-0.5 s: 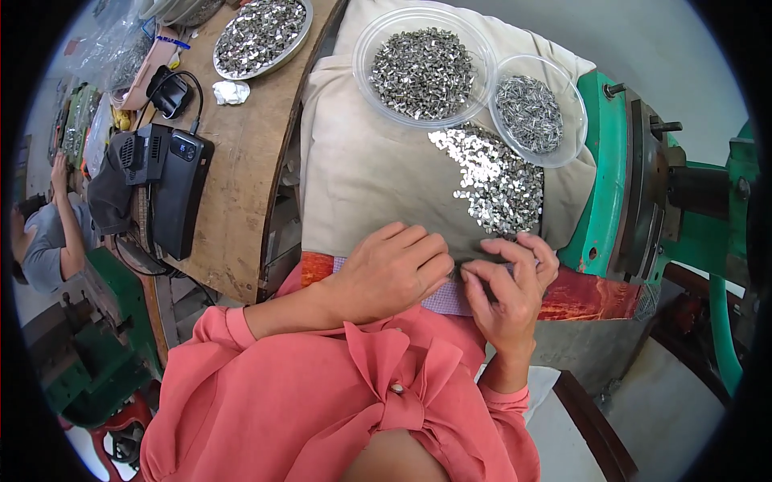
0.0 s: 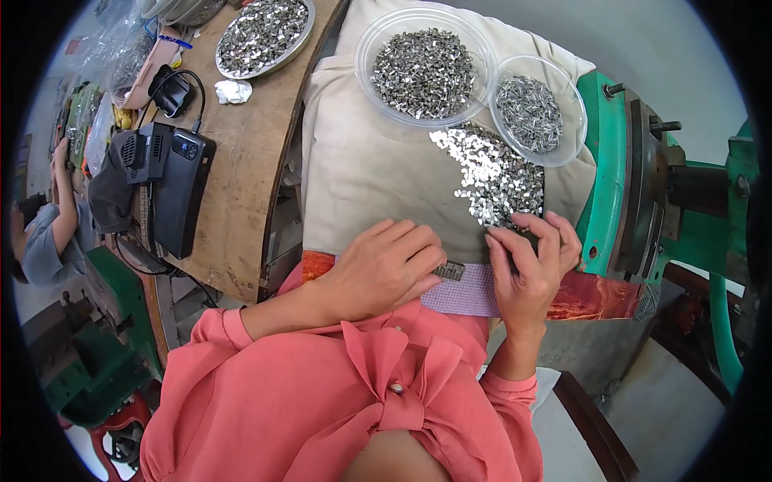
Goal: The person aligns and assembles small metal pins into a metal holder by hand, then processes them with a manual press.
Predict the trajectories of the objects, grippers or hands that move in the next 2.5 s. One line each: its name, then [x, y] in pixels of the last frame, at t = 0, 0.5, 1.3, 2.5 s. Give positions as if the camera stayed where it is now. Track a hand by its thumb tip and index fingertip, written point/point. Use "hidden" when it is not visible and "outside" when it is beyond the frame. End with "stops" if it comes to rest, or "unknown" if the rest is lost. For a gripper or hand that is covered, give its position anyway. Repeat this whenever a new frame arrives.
long dark slotted metal pin holder: [445, 270] [449, 271] [453, 273] [421, 264]
left hand: [432, 284]/[433, 264] [434, 284]/[440, 266] [439, 286]/[442, 264] [386, 270]/[384, 250]
right hand: [493, 241]/[496, 235] [480, 227]/[482, 222] [472, 280]/[477, 275] [460, 287]/[472, 273]

